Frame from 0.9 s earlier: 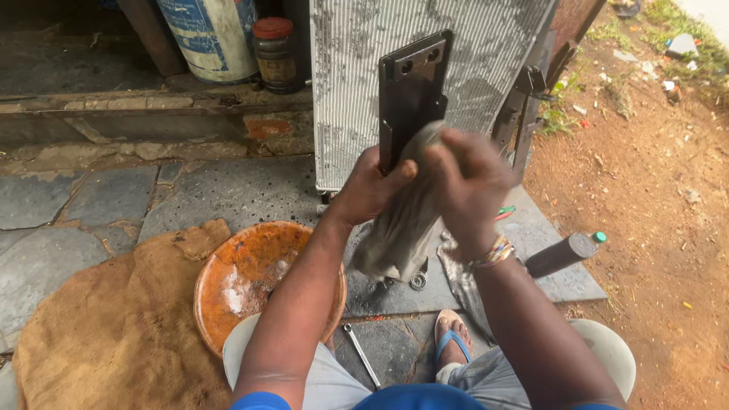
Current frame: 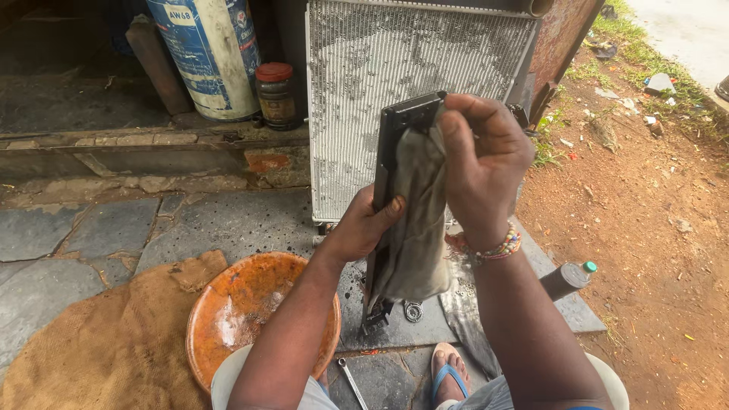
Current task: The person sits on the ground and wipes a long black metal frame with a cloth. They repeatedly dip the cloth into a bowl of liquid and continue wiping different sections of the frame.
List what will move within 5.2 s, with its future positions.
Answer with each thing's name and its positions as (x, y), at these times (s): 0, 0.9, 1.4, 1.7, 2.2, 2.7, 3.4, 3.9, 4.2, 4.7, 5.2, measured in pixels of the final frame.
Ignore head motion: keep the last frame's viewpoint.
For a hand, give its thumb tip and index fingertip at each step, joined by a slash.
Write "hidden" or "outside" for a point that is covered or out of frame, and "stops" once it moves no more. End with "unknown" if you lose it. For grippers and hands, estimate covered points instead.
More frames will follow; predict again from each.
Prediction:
long black metal frame: (387, 177) (400, 181) (396, 173) (403, 164) (398, 164) (391, 172) (400, 179) (399, 175) (395, 177) (392, 166) (394, 168)
grey-green wiping cloth: (416, 216) (425, 227) (416, 236) (413, 250) (399, 289) (406, 233) (400, 263) (396, 266) (393, 276) (397, 256) (397, 258)
left hand: (399, 204)/(416, 193) (418, 212)/(432, 194) (413, 203)/(425, 201) (410, 200)/(426, 195) (395, 192)/(412, 194) (380, 190)/(409, 203) (396, 192)/(431, 184) (397, 191)/(429, 173) (396, 182)/(426, 175) (383, 184)/(417, 192) (379, 193)/(419, 193)
right hand: (446, 115)/(450, 102) (463, 102)/(469, 102) (451, 131)/(448, 97) (438, 156)/(440, 117) (406, 213)/(412, 191) (424, 153)/(430, 144) (421, 111)/(428, 105) (413, 121)/(419, 115) (406, 133)/(414, 116) (404, 161)/(398, 150) (423, 138)/(427, 117)

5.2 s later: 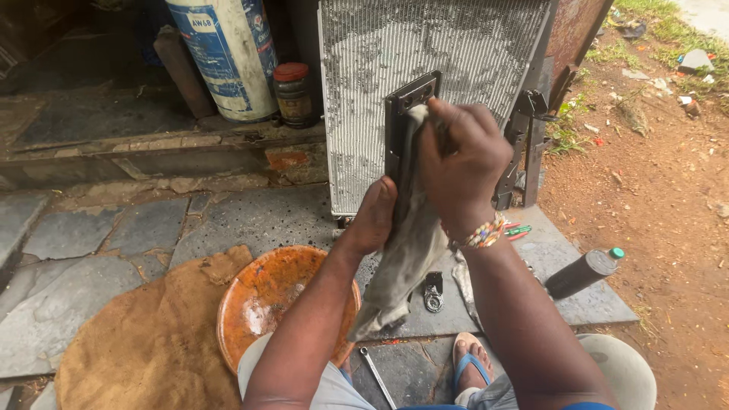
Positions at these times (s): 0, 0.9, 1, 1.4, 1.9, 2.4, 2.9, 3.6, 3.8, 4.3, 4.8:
long black metal frame: (399, 159) (394, 161) (399, 154) (390, 167) (385, 173) (391, 176) (397, 176) (477, 195) (466, 199) (439, 216) (443, 211)
grey-green wiping cloth: (404, 245) (403, 264) (401, 278) (392, 223) (391, 259) (386, 289) (409, 274) (469, 262) (463, 259) (448, 265) (436, 289)
left hand: (384, 184)/(425, 183) (381, 184)/(419, 186) (377, 182)/(419, 189) (385, 185)/(412, 179) (354, 168)/(396, 164) (362, 176)/(407, 174) (369, 165)/(408, 163) (477, 286)/(455, 264) (461, 270)/(453, 266) (460, 299)/(432, 284) (416, 273)/(422, 280)
right hand: (424, 127)/(426, 106) (408, 165)/(422, 136) (400, 203)/(408, 175) (389, 196)/(419, 145) (366, 295)/(382, 267) (386, 304)/(385, 286) (414, 250)/(430, 230) (468, 214)/(466, 173) (462, 213)/(454, 177) (445, 199)/(442, 182) (448, 191)/(444, 175)

